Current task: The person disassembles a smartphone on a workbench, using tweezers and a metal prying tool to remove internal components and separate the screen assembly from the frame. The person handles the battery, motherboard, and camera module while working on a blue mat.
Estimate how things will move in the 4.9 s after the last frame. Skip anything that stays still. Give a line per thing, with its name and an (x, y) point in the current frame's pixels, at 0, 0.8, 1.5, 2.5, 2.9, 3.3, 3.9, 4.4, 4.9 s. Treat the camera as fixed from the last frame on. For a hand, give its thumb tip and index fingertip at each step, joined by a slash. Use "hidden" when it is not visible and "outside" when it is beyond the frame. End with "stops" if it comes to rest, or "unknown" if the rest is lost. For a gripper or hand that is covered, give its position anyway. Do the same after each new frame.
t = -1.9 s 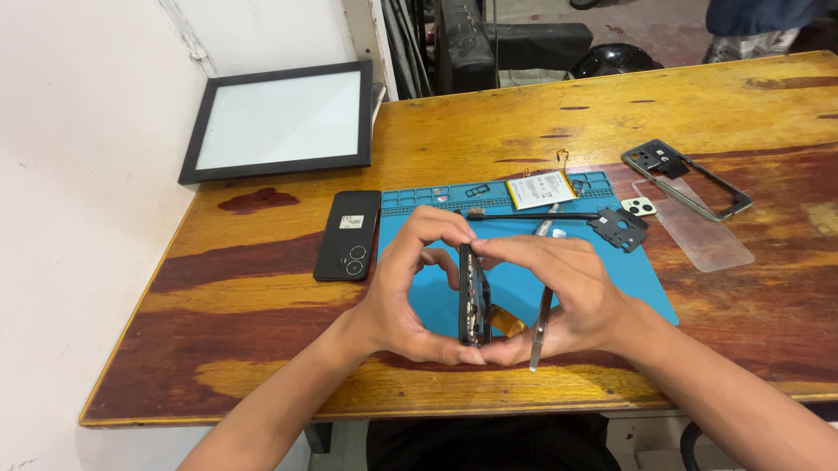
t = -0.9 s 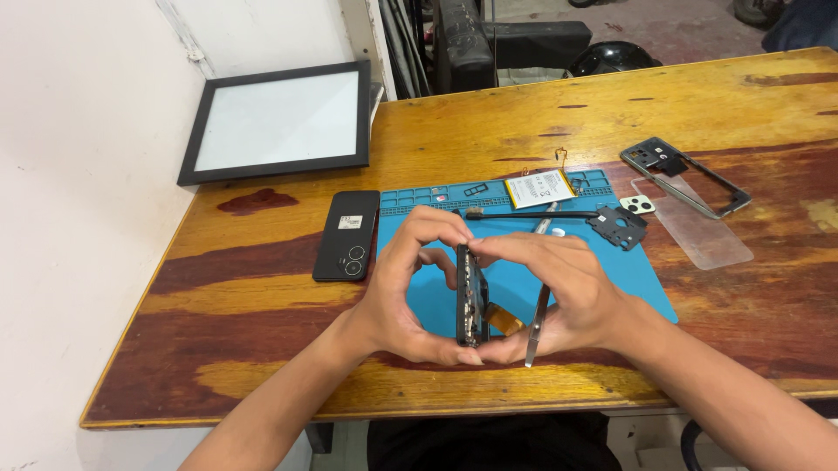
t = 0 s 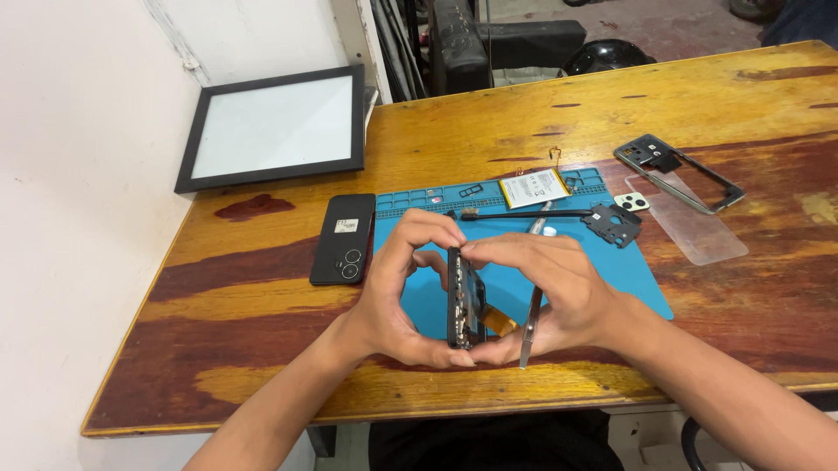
flat metal prying tool: (532, 321) (533, 321) (532, 324) (538, 290) (538, 288) (536, 287) stops
left hand: (469, 364)/(456, 240) (469, 363)/(456, 239) (469, 360)/(462, 252) (471, 351)/(469, 251) stops
right hand: (473, 353)/(474, 251) (474, 353)/(473, 250) (476, 352)/(477, 256) (481, 268)/(481, 249) stops

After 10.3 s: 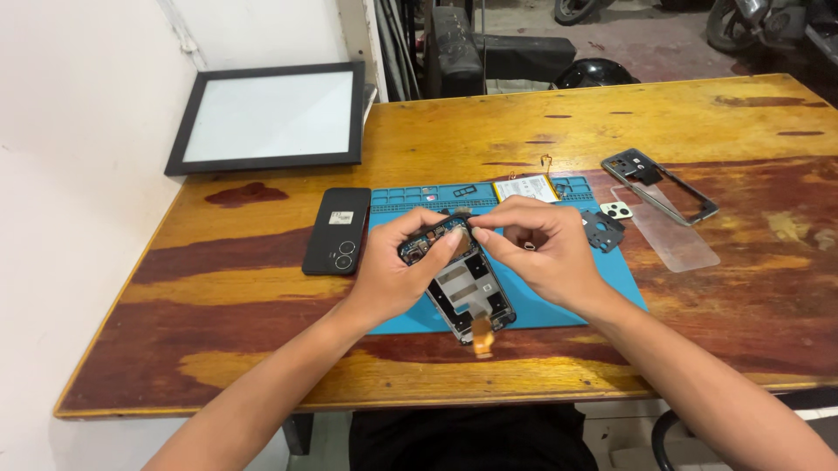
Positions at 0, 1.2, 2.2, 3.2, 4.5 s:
flat metal prying tool: (526, 243) (547, 243) (540, 239) (529, 254) (526, 257)
left hand: (457, 239)/(460, 235) (467, 246)/(465, 248) (464, 246)/(464, 246) (463, 249)/(456, 255) (464, 249)/(457, 253)
right hand: (483, 238)/(474, 224) (488, 241)/(484, 240) (484, 240)/(480, 237) (480, 244)/(480, 245) (479, 245)/(481, 247)

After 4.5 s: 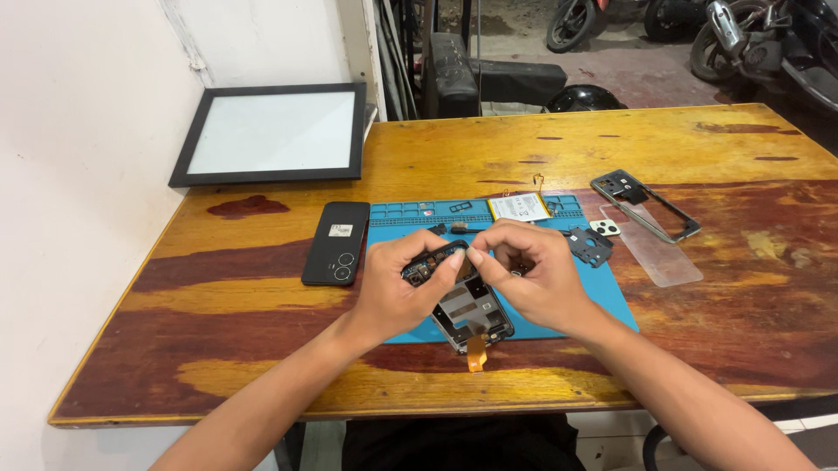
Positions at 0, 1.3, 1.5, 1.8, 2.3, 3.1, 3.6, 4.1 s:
opened smartphone with orange flex cable: (463, 298) (448, 281) stops
left hand: (459, 259)/(453, 264) (441, 235)/(440, 238) (444, 238)/(441, 239) (448, 241)/(439, 239) (447, 243)/(440, 237) (453, 246)/(440, 240) (449, 244)/(441, 239) (440, 234)/(441, 237)

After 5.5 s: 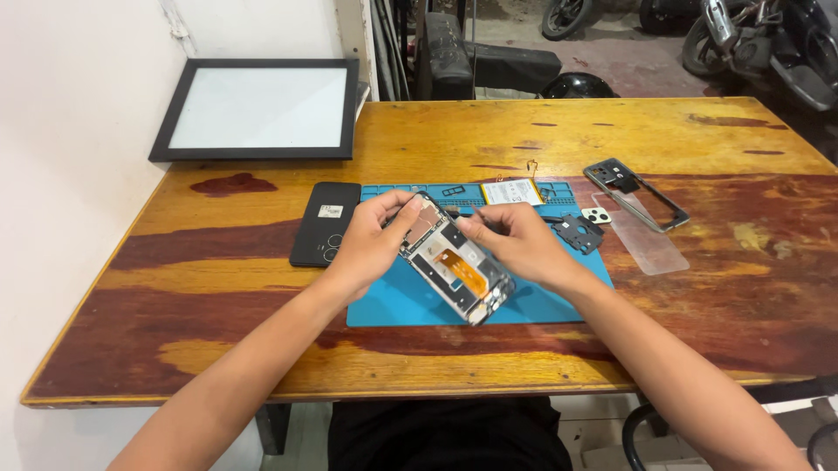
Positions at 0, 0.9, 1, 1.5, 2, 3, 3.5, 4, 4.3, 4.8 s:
opened smartphone with orange flex cable: (449, 262) (445, 282) (443, 284) (430, 263) (427, 243) (435, 250) (417, 256) stops
flat metal prying tool: hidden (456, 243) (457, 250) (514, 268) (514, 268) (514, 268) (514, 268) (494, 259) (499, 255) (485, 242)
silver screwdriver: hidden hidden hidden (512, 237) (512, 237) (512, 237) (503, 228) (534, 224) stops
left hand: (418, 203)/(429, 211) (412, 311)/(411, 253) (409, 310)/(406, 254) (404, 277)/(394, 248) (410, 224)/(404, 207) (421, 257)/(452, 206) (395, 192)/(455, 218) (435, 265)/(453, 220) (429, 255)/(448, 217) (427, 255)/(445, 219)
right hand: (462, 225)/(464, 246) (472, 248)/(468, 239) (471, 254)/(466, 243) (533, 187)/(540, 189) (564, 174)/(578, 184) (519, 212)/(530, 192) (506, 233)/(508, 214) (494, 264)/(494, 253) (503, 262)/(496, 249) (489, 233)/(489, 231)

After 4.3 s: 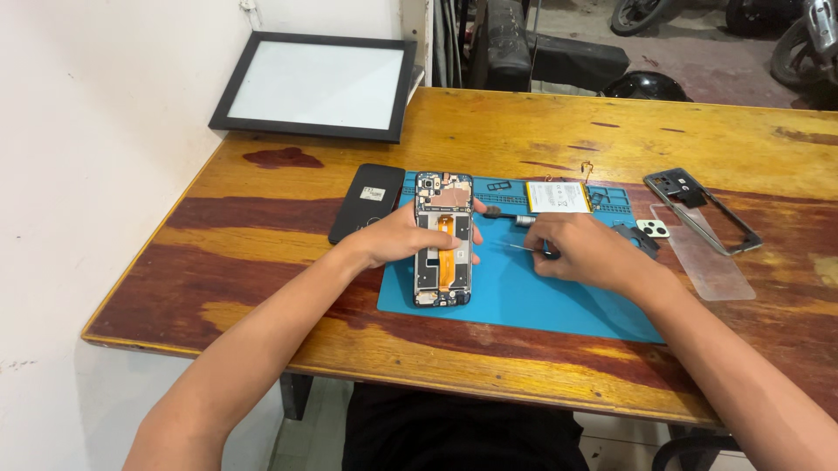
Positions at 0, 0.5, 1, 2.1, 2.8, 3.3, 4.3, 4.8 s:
flat metal prying tool: (537, 251) (527, 232) (524, 226) (539, 231) (541, 233) (539, 231) (536, 236) (538, 239)
right hand: (536, 263)/(530, 249) (526, 230)/(525, 228) (518, 231)/(507, 234) (509, 234)/(503, 236) (503, 236)/(497, 239) (498, 238)/(491, 240) stops

